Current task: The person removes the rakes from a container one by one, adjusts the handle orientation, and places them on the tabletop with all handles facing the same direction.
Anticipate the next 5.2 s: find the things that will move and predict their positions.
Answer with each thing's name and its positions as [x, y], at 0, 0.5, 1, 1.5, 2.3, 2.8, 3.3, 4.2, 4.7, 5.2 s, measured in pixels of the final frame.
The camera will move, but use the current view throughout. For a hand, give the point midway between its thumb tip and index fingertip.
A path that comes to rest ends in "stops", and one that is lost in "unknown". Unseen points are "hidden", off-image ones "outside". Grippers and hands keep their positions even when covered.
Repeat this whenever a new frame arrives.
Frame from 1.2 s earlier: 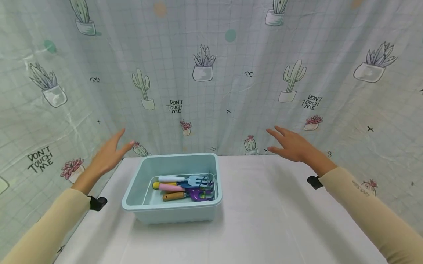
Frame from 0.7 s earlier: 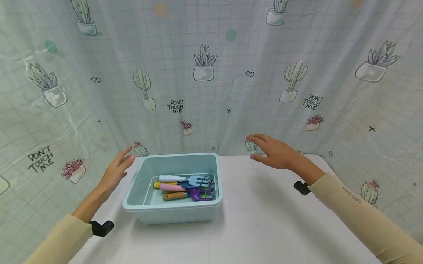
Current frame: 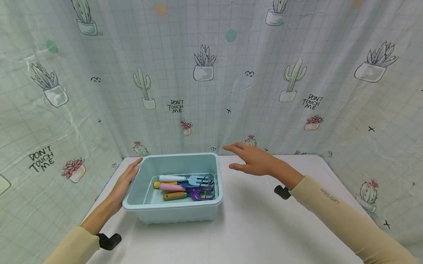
light blue hand rake: [185, 180] [185, 180] [185, 180] [185, 180] [185, 180] [185, 180] [185, 179] [181, 173] [180, 163] [189, 152]
right hand: [224, 158] [207, 160] [187, 161] [175, 165] [168, 174] [167, 177] [172, 177] [167, 170] [165, 160] [176, 149]

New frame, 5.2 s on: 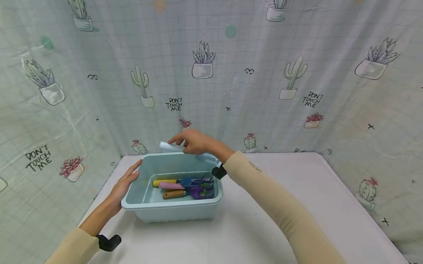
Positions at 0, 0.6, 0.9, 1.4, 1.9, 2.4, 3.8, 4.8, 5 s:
light blue hand rake: [188, 151] [220, 148] [234, 147] [249, 154] [254, 166] [257, 173] stops
right hand: [174, 147] [205, 143] [221, 143] [236, 151] [240, 164] [244, 171] [241, 175] [240, 168] [237, 160]

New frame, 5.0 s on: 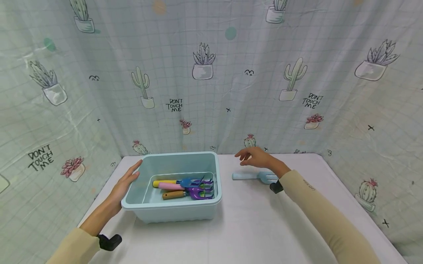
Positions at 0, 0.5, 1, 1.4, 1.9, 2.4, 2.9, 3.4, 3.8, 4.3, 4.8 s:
blue rake with yellow handle: [181, 182] [181, 182] [181, 182] [181, 182] [181, 182] [181, 182] [181, 182] [181, 180] [181, 177] [182, 170] [187, 159]
right hand: [237, 161] [219, 151] [190, 153] [173, 165] [168, 174] [163, 178] [166, 181] [166, 180] [166, 177] [167, 169] [169, 158]

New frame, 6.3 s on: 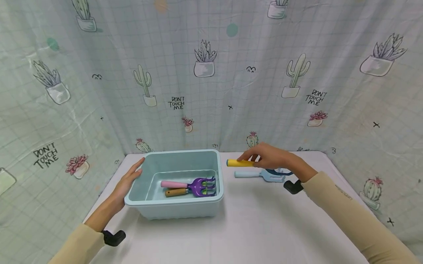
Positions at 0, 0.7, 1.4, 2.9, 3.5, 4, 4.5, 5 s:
blue rake with yellow handle: [260, 166] [266, 189] [266, 194] stops
right hand: [243, 164] [252, 187] [253, 193] [249, 192] [248, 176] [239, 164] [214, 155] [190, 154]

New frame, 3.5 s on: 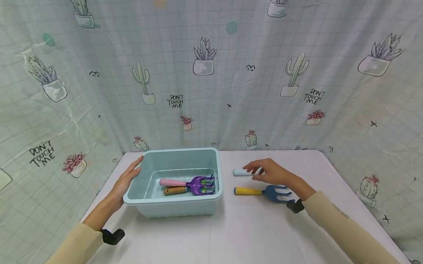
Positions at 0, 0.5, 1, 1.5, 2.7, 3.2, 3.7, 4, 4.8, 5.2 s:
right hand: [247, 175] [239, 163] [214, 153] [190, 152] [166, 175] [164, 179] [166, 183] [168, 184] [165, 178] [161, 175]

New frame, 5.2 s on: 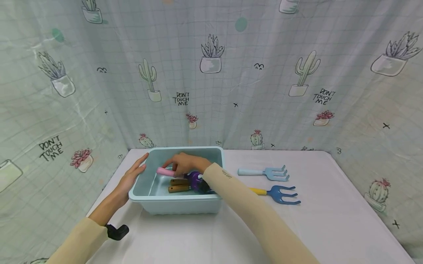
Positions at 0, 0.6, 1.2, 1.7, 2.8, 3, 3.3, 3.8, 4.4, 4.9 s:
purple rake with pink handle: [187, 176] [185, 171] [189, 161] [200, 156] [244, 163] [254, 165] [266, 173] [276, 192] [279, 215] [278, 219]
right hand: [166, 173] [163, 166] [166, 157] [175, 152] [219, 158] [229, 161] [241, 169] [253, 187] [255, 209] [255, 216]

